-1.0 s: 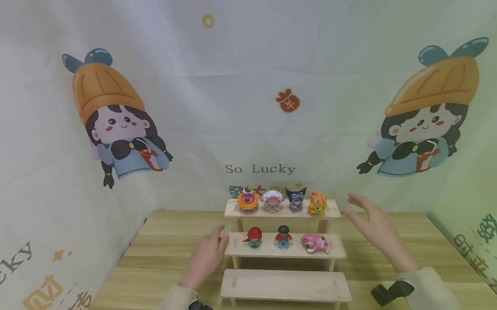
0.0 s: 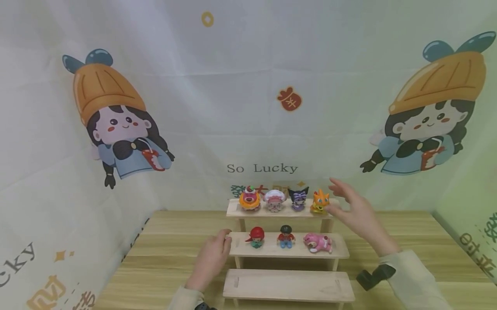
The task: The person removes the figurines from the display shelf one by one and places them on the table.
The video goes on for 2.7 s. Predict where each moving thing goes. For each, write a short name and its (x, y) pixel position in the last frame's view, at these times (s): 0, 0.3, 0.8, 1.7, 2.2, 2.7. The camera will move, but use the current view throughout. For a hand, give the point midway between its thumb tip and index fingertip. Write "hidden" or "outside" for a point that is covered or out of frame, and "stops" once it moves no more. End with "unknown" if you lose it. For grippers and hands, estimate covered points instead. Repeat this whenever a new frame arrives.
orange spiky-headed figurine: (320, 201) (320, 201) (320, 201) (338, 208) (346, 225) (349, 254)
right hand: (315, 189) (309, 192) (307, 194) (326, 202) (333, 219) (336, 245)

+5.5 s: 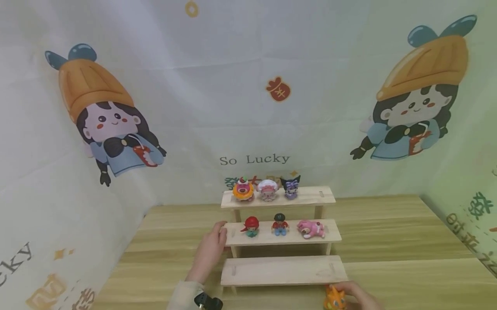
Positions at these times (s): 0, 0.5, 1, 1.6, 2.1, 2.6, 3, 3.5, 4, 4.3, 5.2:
right hand: (321, 289) (321, 289) (320, 289) (321, 285) (326, 255) (317, 224) (309, 201) (299, 183) (288, 178) (284, 181) (285, 182)

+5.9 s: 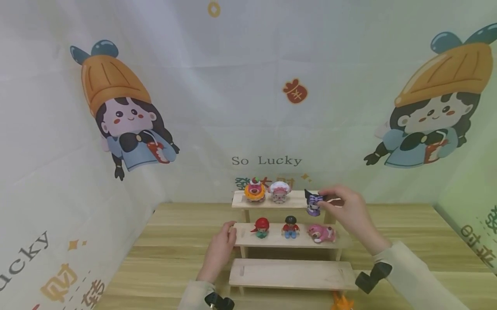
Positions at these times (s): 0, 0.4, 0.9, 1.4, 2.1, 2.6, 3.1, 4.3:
purple figurine with black ears: (314, 202) (315, 225) (311, 260) (310, 285) (311, 303) (313, 306) stops
right hand: (308, 196) (308, 218) (306, 252) (305, 278) (303, 295) (305, 297) (303, 297) (294, 239)

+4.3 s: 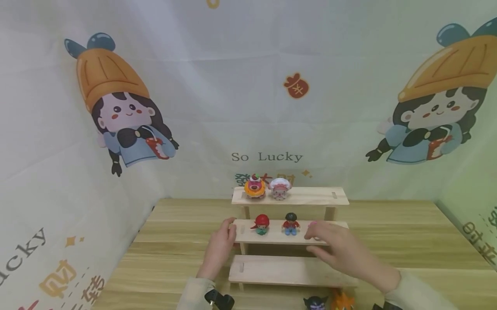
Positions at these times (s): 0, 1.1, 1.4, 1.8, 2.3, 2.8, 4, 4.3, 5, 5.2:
pink figurine with white hat: (280, 189) (280, 189) (280, 189) (279, 188) (280, 188) (282, 188) (289, 202) (287, 215) (284, 241) (284, 251)
right hand: (294, 236) (272, 179) (269, 180) (268, 182) (268, 183) (268, 183) (277, 197) (276, 209) (272, 234) (272, 242)

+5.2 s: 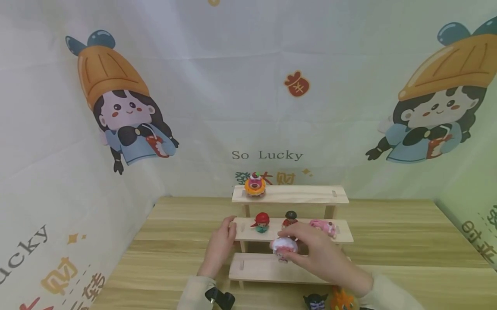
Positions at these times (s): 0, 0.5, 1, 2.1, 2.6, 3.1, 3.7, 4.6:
pink figurine with white hat: (283, 249) (281, 272) (278, 295) (278, 301) stops
right hand: (272, 240) (268, 263) (263, 285) (265, 290) (264, 292) (263, 294) (261, 286) (257, 242)

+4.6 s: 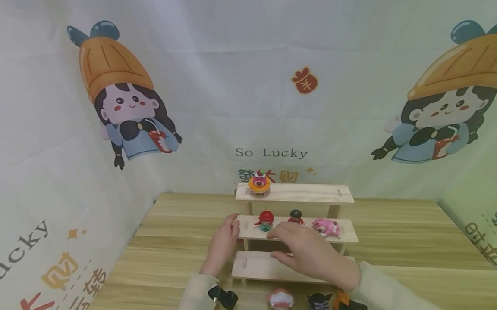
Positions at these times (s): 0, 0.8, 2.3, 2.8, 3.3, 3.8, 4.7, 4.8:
pink bear figurine with orange ring: (259, 183) (259, 183) (259, 185) (259, 184) (257, 205) (253, 239) (251, 293) (251, 296)
right hand: (262, 240) (259, 192) (249, 175) (249, 175) (248, 193) (243, 226) (240, 277) (239, 279)

